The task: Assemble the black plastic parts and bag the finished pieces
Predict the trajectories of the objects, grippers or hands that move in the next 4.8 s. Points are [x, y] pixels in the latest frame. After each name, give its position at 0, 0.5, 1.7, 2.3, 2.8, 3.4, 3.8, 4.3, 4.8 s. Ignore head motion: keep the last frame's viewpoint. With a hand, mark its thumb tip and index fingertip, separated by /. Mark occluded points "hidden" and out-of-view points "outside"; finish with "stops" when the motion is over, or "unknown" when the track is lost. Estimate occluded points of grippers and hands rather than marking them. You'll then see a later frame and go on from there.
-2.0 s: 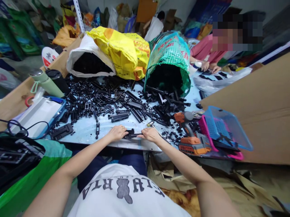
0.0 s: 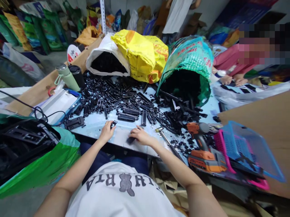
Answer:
black plastic base plate: [131, 140] [132, 130] [132, 127] [161, 139] [161, 139] [151, 136] [146, 132] [136, 132] [136, 124]
short black plastic lever: [113, 124] [123, 126] [126, 134] [138, 137] hidden hidden hidden hidden hidden
short black plastic lever: hidden hidden hidden hidden hidden hidden [115, 113] [128, 125] [131, 124]
left hand: [114, 126]/[113, 122] [123, 127]/[125, 123] [130, 132]/[129, 135] [135, 139]/[133, 137] [138, 135]/[136, 125] [109, 110]/[103, 111] [116, 116]/[115, 115] [130, 128]/[130, 123] [131, 127]/[133, 122]
right hand: [134, 138]/[129, 135] [129, 127]/[129, 120] [138, 132]/[135, 123] [140, 134]/[139, 128] [226, 130]/[225, 130] [152, 138]/[152, 132] [146, 129]/[143, 127] [135, 124]/[132, 119] [135, 128]/[133, 118]

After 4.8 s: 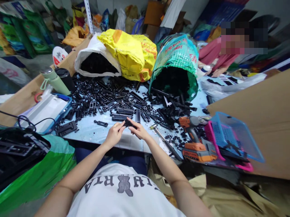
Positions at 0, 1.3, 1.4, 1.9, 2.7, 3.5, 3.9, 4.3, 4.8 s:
black plastic base plate: [129, 124] [123, 132] [123, 132] [126, 132] [125, 133] stops
short black plastic lever: [124, 124] [119, 140] stops
long black plastic strip: hidden hidden [160, 97] [133, 140] [133, 140] [132, 137] [135, 139] [139, 138] [139, 138]
left hand: [124, 127]/[126, 122] [121, 134]/[123, 130] [122, 128]/[121, 122] [128, 132]/[130, 128] [131, 143]/[129, 132] [130, 141]/[129, 132] [133, 102]/[133, 102] [124, 109]/[125, 107] [112, 129]/[114, 128]
right hand: [129, 128]/[127, 118] [159, 95]/[159, 95] [159, 100]/[158, 98] [134, 143]/[134, 140] [132, 142]/[135, 140] [133, 139]/[135, 136] [136, 141]/[137, 138] [151, 111]/[151, 110] [145, 112]/[145, 111]

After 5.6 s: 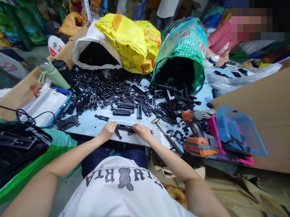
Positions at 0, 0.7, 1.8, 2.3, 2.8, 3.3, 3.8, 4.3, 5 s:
black plastic base plate: [125, 128] [128, 128] [125, 116] stops
black plastic base plate: [140, 111] [140, 111] [142, 111] [136, 127] [127, 122] [126, 122] [130, 128] [119, 128] [125, 127]
short black plastic lever: [102, 118] [102, 118] [99, 118] [110, 121] [119, 123] [123, 119] [123, 136] stops
long black plastic strip: hidden hidden hidden hidden hidden hidden hidden [145, 110] [142, 135]
left hand: [114, 126]/[118, 122] [129, 133]/[128, 125] [116, 116]/[116, 111] [112, 122]/[112, 119] [118, 125]/[120, 119] [121, 121]/[122, 114] [127, 129]/[132, 124] [132, 118]/[133, 116] [128, 130]/[129, 126]
right hand: [133, 129]/[131, 128] [135, 133]/[139, 129] [141, 109]/[142, 112] [135, 131]/[137, 123] [125, 125]/[124, 118] [126, 124]/[125, 115] [165, 96]/[168, 94] [144, 114]/[141, 116] [143, 137]/[140, 132]

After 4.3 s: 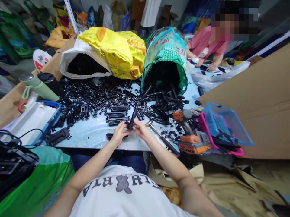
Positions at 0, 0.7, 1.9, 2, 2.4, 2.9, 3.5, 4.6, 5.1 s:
black plastic base plate: [111, 136] [118, 134] [121, 135] [122, 135] [122, 134] [122, 134] [122, 135] stops
long black plastic strip: [134, 116] [135, 141] [134, 135] [134, 135] [132, 136] [132, 136] [132, 136] hidden hidden
left hand: [124, 124]/[125, 122] [122, 137]/[123, 132] [120, 137]/[120, 133] [119, 136]/[120, 133] [119, 136]/[120, 132] [119, 136]/[120, 132] [123, 135]/[124, 133] [124, 136]/[127, 135] [125, 135]/[127, 134]
right hand: [136, 119]/[133, 121] [137, 142]/[135, 138] [126, 133]/[125, 131] [125, 132]/[125, 133] [127, 133]/[125, 134] stops

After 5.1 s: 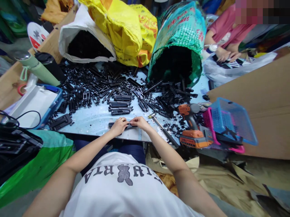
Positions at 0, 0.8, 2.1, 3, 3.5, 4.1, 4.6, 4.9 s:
left hand: [128, 125]/[130, 124] [128, 124]/[129, 124] [125, 89]/[124, 88] [127, 92]/[127, 91] [109, 118]/[108, 116] [112, 120]/[111, 118] stops
right hand: [129, 123]/[130, 123] [130, 124]/[130, 123] [138, 120]/[136, 119] [136, 105]/[135, 102] [130, 124]/[128, 123] [129, 129]/[128, 123] [129, 131]/[129, 123] [121, 130]/[119, 122]

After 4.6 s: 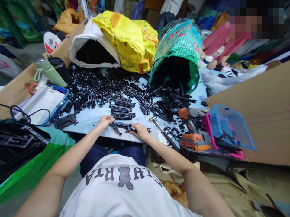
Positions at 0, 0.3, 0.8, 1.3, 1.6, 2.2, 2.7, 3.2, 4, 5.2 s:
small hammer: [164, 132] [164, 132] [164, 132] [164, 132] [164, 132] [164, 132] [158, 126] [132, 128] [160, 131] [160, 131]
black plastic base plate: [122, 125] [120, 125] [119, 125] [119, 125] [118, 125] [119, 125] [125, 128] [123, 127] [123, 126] [124, 116]
left hand: [115, 120]/[113, 119] [115, 121]/[113, 120] [119, 129]/[118, 131] [116, 129]/[114, 131] [117, 131]/[114, 134] [117, 129]/[114, 132] [125, 136]/[125, 129] [126, 137]/[127, 128] [130, 132]/[130, 123] [132, 151]/[138, 136]
right hand: [131, 133]/[131, 125] [123, 131]/[122, 123] [120, 126]/[112, 121] [120, 127]/[112, 121] [120, 127]/[112, 121] [121, 125]/[114, 119] [157, 128]/[158, 129] [134, 130]/[135, 133] [142, 129]/[143, 123] [135, 129]/[130, 124]

